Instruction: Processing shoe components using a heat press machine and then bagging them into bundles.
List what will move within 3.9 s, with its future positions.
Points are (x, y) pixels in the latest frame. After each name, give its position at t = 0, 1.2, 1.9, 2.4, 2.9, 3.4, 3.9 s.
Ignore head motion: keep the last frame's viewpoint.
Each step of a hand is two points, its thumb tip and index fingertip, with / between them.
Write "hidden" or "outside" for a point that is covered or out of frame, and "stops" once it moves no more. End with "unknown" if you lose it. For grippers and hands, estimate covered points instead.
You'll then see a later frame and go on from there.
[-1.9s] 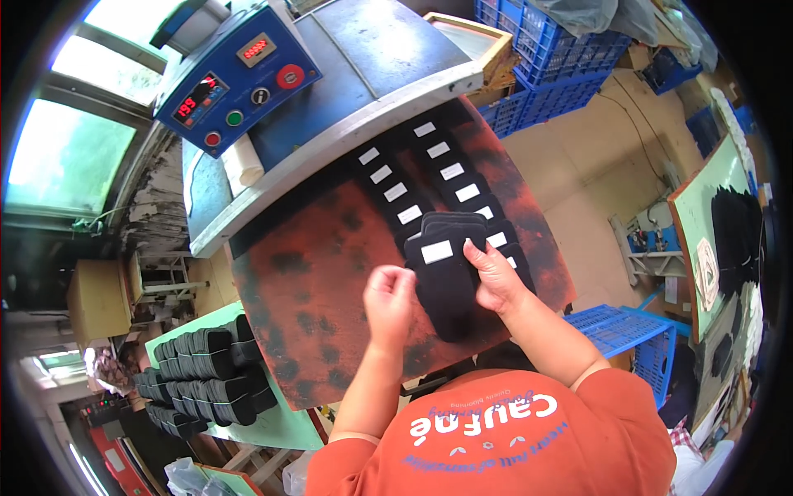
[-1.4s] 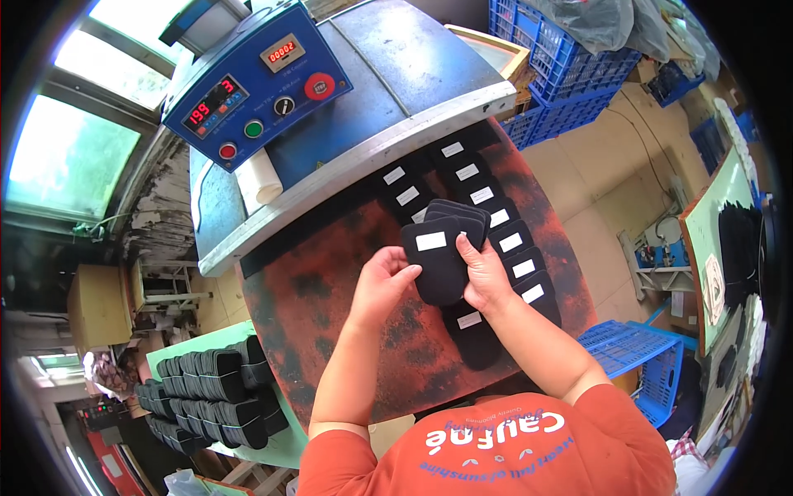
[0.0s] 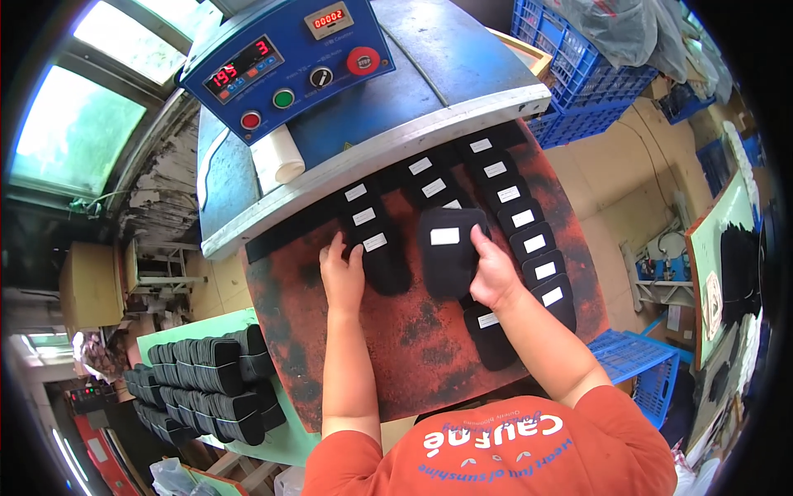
stack of black labeled shoe pieces: (451, 252) (431, 340) (463, 358) stops
red sliding heat press tray: (419, 279) (419, 279) (419, 279) (423, 252) (396, 196) (391, 163) (383, 166)
left hand: (364, 249)/(348, 235) (406, 319)/(396, 304) (422, 381)/(430, 385) (407, 333)/(418, 342) (377, 244)/(387, 247) (357, 190)/(368, 196) (357, 186)/(367, 194)
right hand: (477, 226)/(449, 223) (470, 309)/(461, 297) unknown

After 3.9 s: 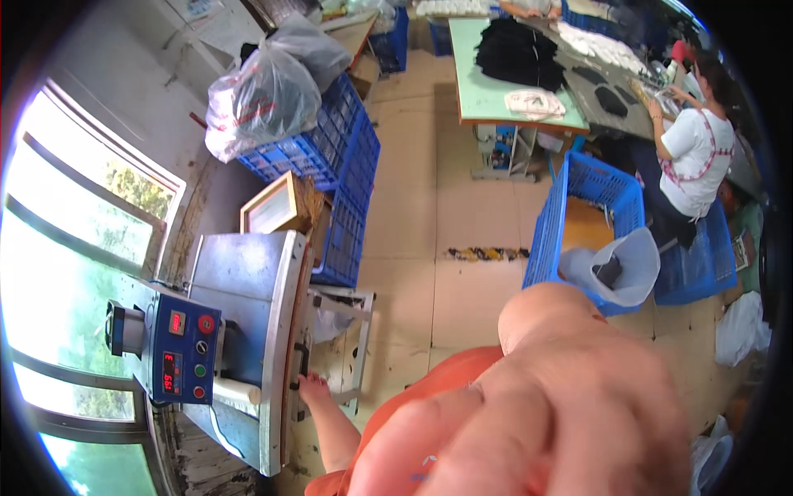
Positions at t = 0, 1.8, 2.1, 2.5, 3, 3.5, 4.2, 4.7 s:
stack of black labeled shoe pieces: (357, 388) (357, 388) (357, 388) (357, 388) (357, 388) (357, 388) (357, 388) (320, 404)
red sliding heat press tray: (299, 347) hidden hidden hidden (301, 351) (326, 358) (371, 368) (373, 368)
left hand: (299, 372)/(309, 370) (308, 368)/(310, 365) (311, 368)/(312, 364) (311, 367)/(314, 364) (308, 368)/(310, 368) (368, 389)/(373, 387) (461, 417)/(467, 431) (310, 378)/(307, 382)
right hand: (674, 348)/(570, 417) (544, 287)/(539, 283) (539, 283)/(534, 280) (531, 280)/(527, 277) (550, 299)/(547, 296) (575, 299)/(573, 298) (416, 410)/(387, 384) (400, 400)/(369, 383)

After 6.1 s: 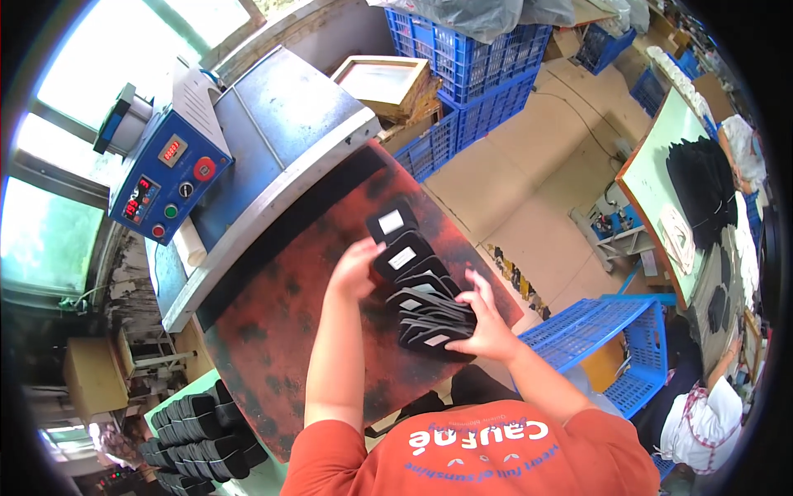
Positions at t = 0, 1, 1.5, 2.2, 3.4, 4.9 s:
stack of black labeled shoe pieces: (428, 310) (400, 324) (403, 324) (378, 357) (453, 473) (585, 395)
left hand: (382, 243)/(388, 239) (343, 311)/(371, 281) (382, 341)/(371, 288) (288, 443)/(290, 443) (348, 455)/(353, 457) (584, 350)/(585, 347)
right hand: (449, 347)/(456, 302) (426, 355)/(402, 297) (426, 351)/(401, 291) (380, 403)/(358, 354) outside/(388, 470) (596, 449)/(603, 444)

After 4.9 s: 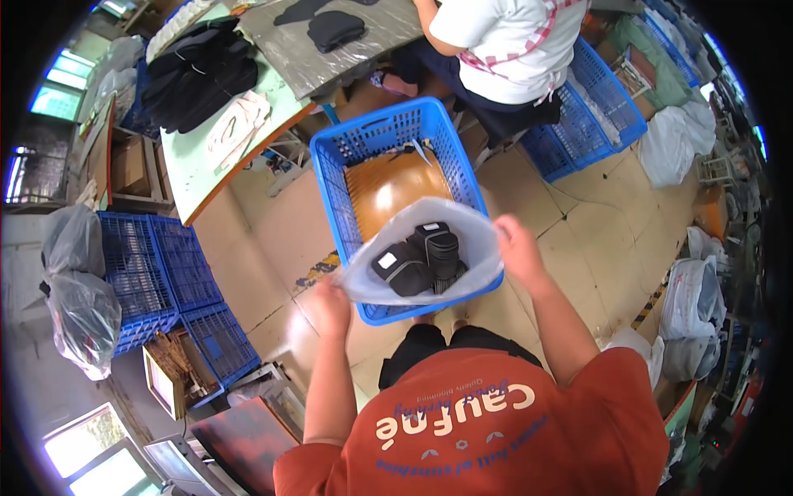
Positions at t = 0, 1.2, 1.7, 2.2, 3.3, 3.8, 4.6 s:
translucent plastic bag: (419, 254) (428, 247) (594, 305) (575, 358) (573, 340) (557, 318) (549, 309)
left hand: (329, 289)/(330, 281) (364, 262)/(360, 236) (271, 212)/(298, 226) (553, 269)/(568, 259) (527, 305)/(539, 304) (510, 283)/(515, 287) (506, 285)/(506, 282)
right hand: (493, 243)/(493, 228) (482, 238)/(475, 219) (688, 235)/(665, 256) (540, 256)/(519, 243) (540, 286)/(529, 282) (519, 299)/(522, 292) (524, 300)/(536, 299)

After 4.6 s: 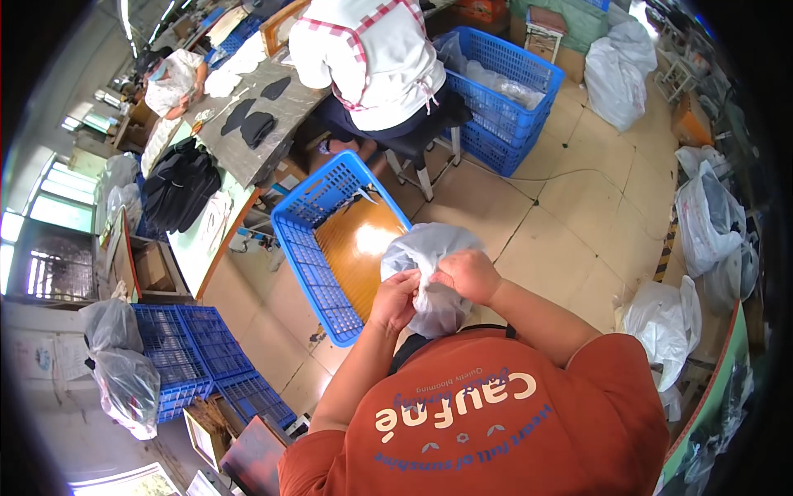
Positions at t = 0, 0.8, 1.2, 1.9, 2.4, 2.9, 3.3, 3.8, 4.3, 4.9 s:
translucent plastic bag: (430, 275) (423, 262) (436, 281) (454, 275) (555, 249) (644, 218) (645, 196) (670, 125) (670, 109) (666, 76)
left hand: (418, 275)/(420, 273) (376, 265)/(381, 268) (398, 273)/(400, 264) (380, 235)/(377, 243) (566, 245)/(570, 244) (659, 225)/(667, 218) (657, 183)/(657, 186) (679, 129)/(680, 130) (672, 115)/(677, 108) (663, 81)/(664, 82)
right hand: (434, 281)/(449, 277) (460, 256)/(447, 265) (470, 240)/(462, 248) (499, 274)/(495, 289) (575, 231)/(576, 232) (657, 223)/(650, 213) (666, 182)/(656, 176) (681, 139)/(674, 137) (672, 119)/(674, 117) (673, 86)/(674, 84)

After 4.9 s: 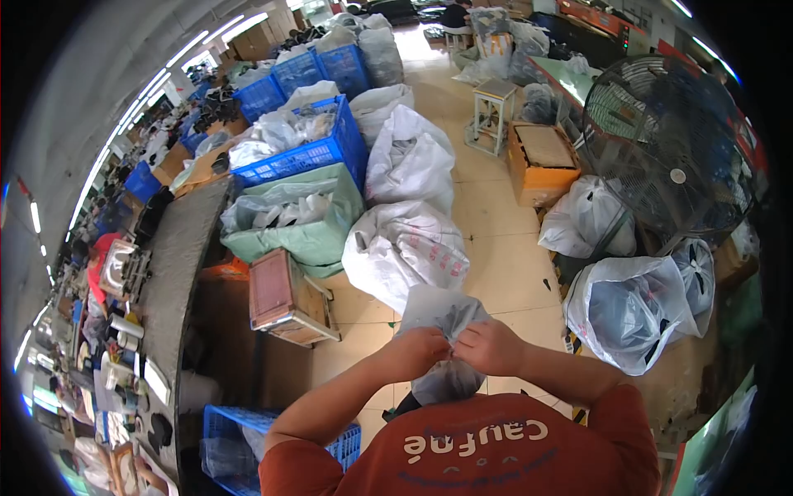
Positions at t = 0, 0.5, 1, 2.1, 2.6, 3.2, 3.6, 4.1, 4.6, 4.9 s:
translucent plastic bag: (442, 337) (413, 212) (420, 260) (405, 230) (410, 217) (384, 187) (396, 177) (392, 185) (383, 188) (389, 165)
left hand: (440, 358)/(443, 353) (400, 263)/(402, 256) (422, 287)/(413, 281) (386, 221)/(379, 215) (415, 251)/(407, 255) (396, 207)/(396, 214) (392, 197)/(388, 197) (405, 173)/(400, 169) (408, 191)/(407, 187) (402, 190)/(394, 168)
right hand: (463, 356)/(465, 350) (433, 254)/(451, 257) (420, 258)/(419, 251) (404, 241)/(401, 247) (420, 189)/(416, 195) (426, 165)/(430, 174) (421, 175)/(418, 175) (401, 179)/(398, 184) (409, 187)/(405, 189) (406, 186)/(406, 181)

